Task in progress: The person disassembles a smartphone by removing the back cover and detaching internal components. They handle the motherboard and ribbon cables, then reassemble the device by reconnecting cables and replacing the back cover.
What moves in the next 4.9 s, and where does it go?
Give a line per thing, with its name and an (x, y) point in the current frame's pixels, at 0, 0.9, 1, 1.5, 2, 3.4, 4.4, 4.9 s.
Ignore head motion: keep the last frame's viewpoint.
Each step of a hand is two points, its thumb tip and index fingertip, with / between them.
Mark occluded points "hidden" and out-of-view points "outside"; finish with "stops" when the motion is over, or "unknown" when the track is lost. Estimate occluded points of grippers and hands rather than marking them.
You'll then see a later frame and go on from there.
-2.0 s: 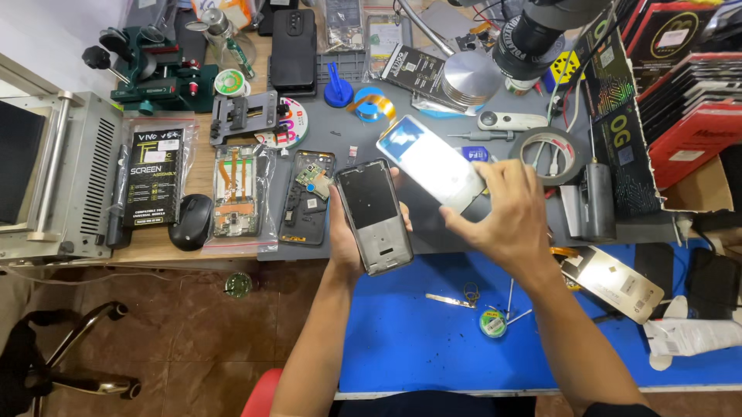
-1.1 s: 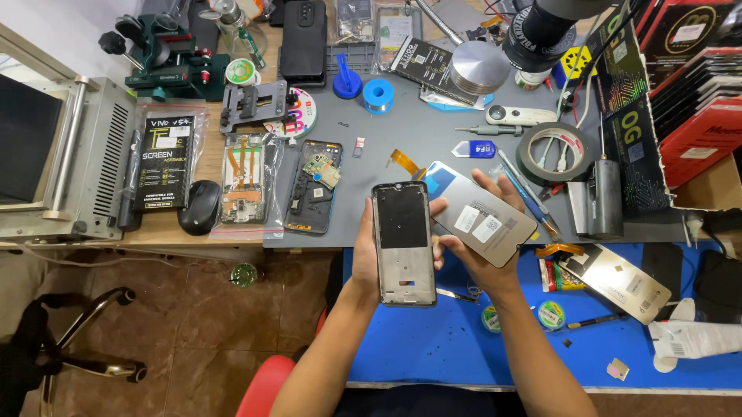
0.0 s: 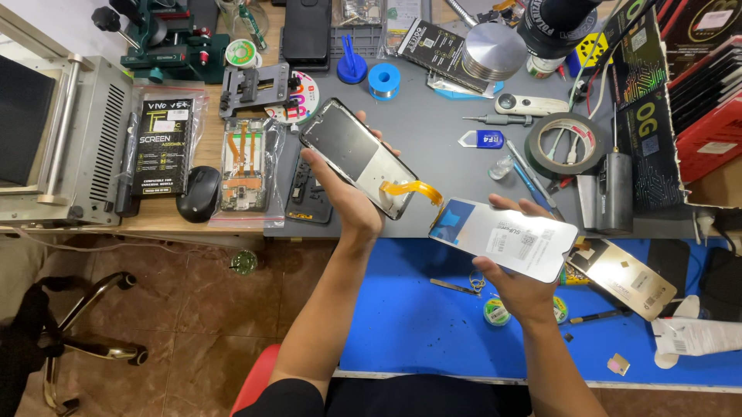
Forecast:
phone midframe chassis: (359, 158) (389, 162) (398, 163) (402, 166) (429, 175) (436, 176) (423, 178) (420, 194)
replacement phone screen with orange ribbon cable: (503, 239) (516, 227) (519, 217) (512, 189) (477, 172) (463, 177) (432, 178) (423, 194)
small blue protective film: (452, 221) (465, 218) (468, 219) (470, 218) (458, 203) hidden hidden hidden
left hand: (303, 157)/(364, 115) (352, 171)/(399, 126) (367, 170)/(404, 120) (377, 189)/(396, 123) (428, 195)/(427, 138) (443, 200)/(438, 138) (416, 190)/(434, 138) (393, 194)/(438, 154)
right hand: (471, 260)/(521, 203) (478, 249)/(533, 183) (480, 243)/(535, 170) (485, 218)/(528, 142) (454, 209)/(493, 134) (440, 217)/(476, 139) (419, 222)/(440, 156) (427, 205)/(424, 171)

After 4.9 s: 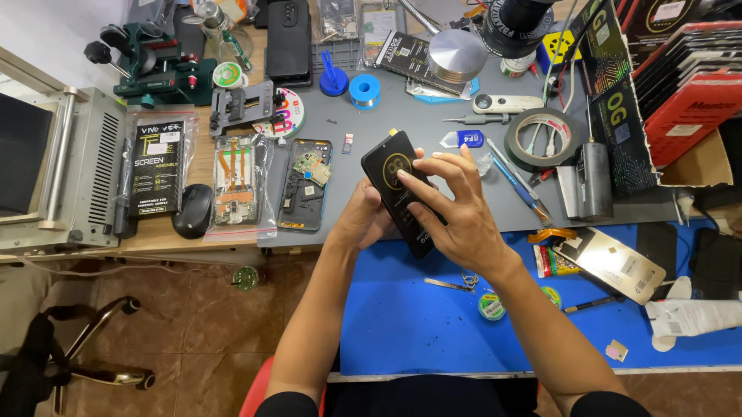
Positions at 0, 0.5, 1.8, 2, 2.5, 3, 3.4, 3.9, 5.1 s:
phone midframe chassis: (401, 195) (388, 177) (376, 161) (377, 161) (382, 165) (383, 163) (407, 145) (417, 157) (398, 153)
replacement phone screen with orange ribbon cable: (403, 193) (388, 177) (376, 161) (377, 161) (382, 165) (383, 163) (407, 146) (417, 158) (398, 154)
left hand: (374, 195)/(417, 156) (338, 150)/(408, 137) (388, 148)/(388, 137) (385, 146)/(386, 136) (390, 149)/(396, 142) (390, 144)/(390, 139) (361, 143)/(360, 138) (374, 158)/(372, 138) (401, 199)/(402, 146)
right hand: (408, 204)/(401, 172) (410, 243)/(412, 217) (411, 233)/(410, 195) (427, 209)/(439, 181) (409, 209)/(401, 196) (395, 216)/(399, 184) (452, 181)/(436, 166) (459, 187)/(442, 179) (430, 196)/(425, 194)

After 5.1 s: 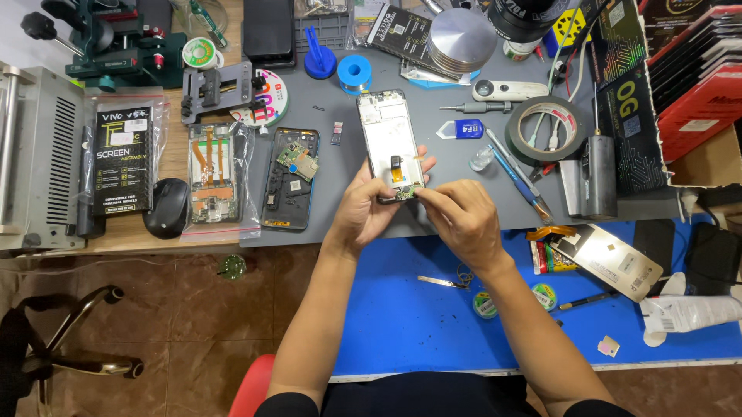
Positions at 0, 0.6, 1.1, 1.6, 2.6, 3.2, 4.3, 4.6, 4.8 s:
phone midframe chassis: (391, 146) (390, 149) (388, 149) (381, 150) (382, 150) (376, 150) (387, 146) stops
replacement phone screen with orange ribbon cable: (391, 147) (392, 150) (390, 150) (384, 150) (384, 150) (368, 149) (361, 154) stops
left hand: (394, 197)/(395, 138) (396, 205)/(398, 145) (397, 204)/(396, 147) (396, 201)/(391, 146) (397, 198)/(393, 145) (370, 164)/(374, 132) (349, 164)/(359, 134) (411, 201)/(369, 145) (394, 184)/(371, 145)
right hand: (426, 195)/(420, 193) (417, 199)/(416, 179) (415, 198)/(415, 188) (416, 196)/(413, 194) (411, 198)/(415, 181) (390, 206)/(433, 150) (406, 203)/(473, 144) (400, 205)/(482, 142) (400, 204)/(485, 145)

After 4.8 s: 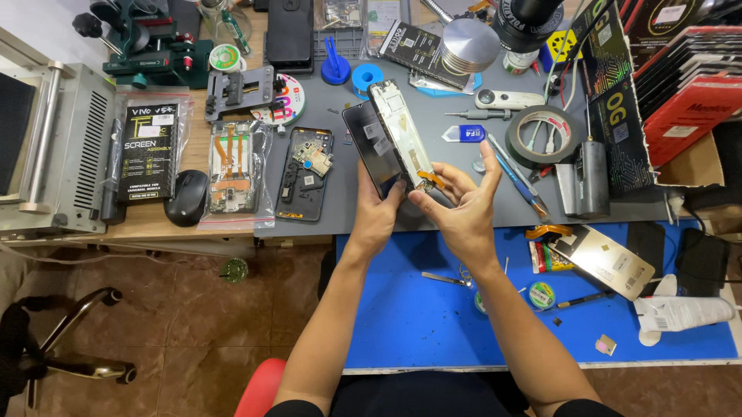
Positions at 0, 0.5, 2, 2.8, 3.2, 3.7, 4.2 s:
phone midframe chassis: (402, 136) (399, 127) (434, 174) stops
replacement phone screen with orange ribbon cable: (373, 151) (375, 154) (384, 165) (386, 169) (385, 174) (361, 170) (458, 187)
small blue protective film: hidden hidden (393, 213) (390, 215) (401, 233) (419, 317) (419, 317)
left hand: (403, 181)/(383, 144) (399, 183)/(383, 148) (396, 203)/(388, 160) (395, 203)/(388, 161) (365, 187)/(391, 168) (337, 170)/(373, 151) (403, 182)/(393, 162)
right hand: (410, 197)/(489, 145) (403, 191)/(478, 140) (409, 199)/(408, 193) (408, 211)/(415, 210) (410, 234)/(416, 233) (466, 229)/(456, 230) (477, 212)/(475, 193)

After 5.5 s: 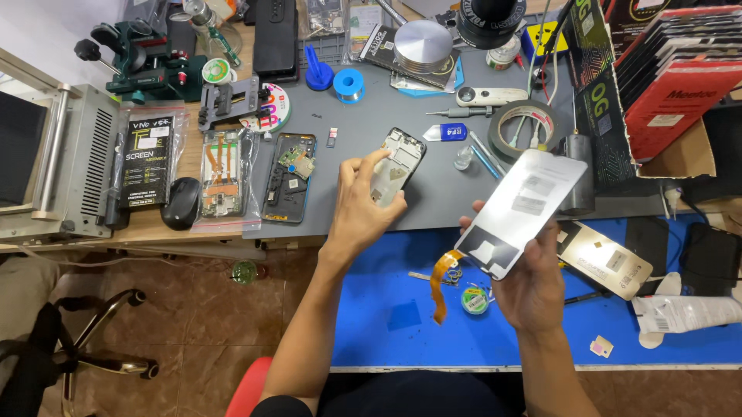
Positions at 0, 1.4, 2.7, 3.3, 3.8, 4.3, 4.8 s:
phone midframe chassis: (392, 174) (387, 153) (387, 148) (400, 167) (404, 172) stops
replacement phone screen with orange ribbon cable: (522, 214) (456, 229) (438, 183) (440, 174) (437, 173) stops
left hand: (403, 199)/(387, 155) (378, 164)/(375, 126) (384, 163)/(372, 133) (401, 186)/(385, 140) (404, 191)/(388, 142) stops
right hand: (535, 243)/(527, 205) (421, 261)/(457, 235) (426, 218)/(442, 191) (425, 213)/(450, 172) (419, 215)/(448, 170) (415, 218)/(445, 171) (415, 216)/(442, 171)

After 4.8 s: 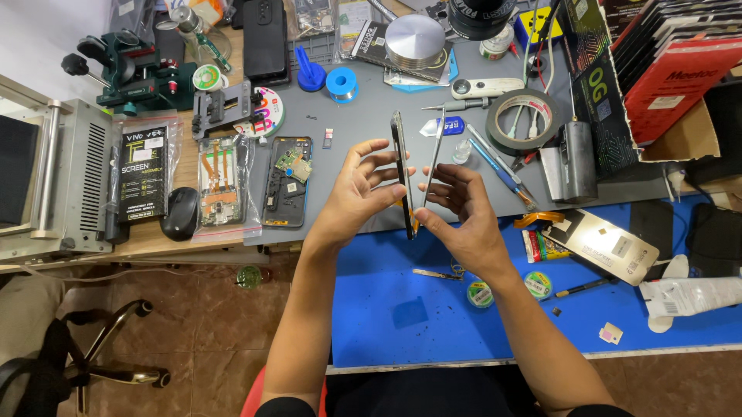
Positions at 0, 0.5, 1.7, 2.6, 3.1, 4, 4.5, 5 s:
replacement phone screen with orange ribbon cable: (432, 168) (431, 169) (427, 169) (419, 170) (419, 172) (408, 179) (403, 180) (403, 172)
left hand: (405, 192)/(386, 143) (405, 195)/(386, 144) (405, 195)/(386, 144) (402, 196)/(384, 144) (403, 199)/(384, 145) (406, 204)/(391, 147) (409, 203)/(392, 146) (364, 163)/(378, 149)
right hand: (416, 214)/(441, 167) (413, 216)/(437, 169) (411, 218)/(434, 169) (406, 221)/(430, 170) (403, 223)/(431, 170) (402, 227)/(411, 177) (406, 219)/(407, 177) (428, 179)/(413, 162)

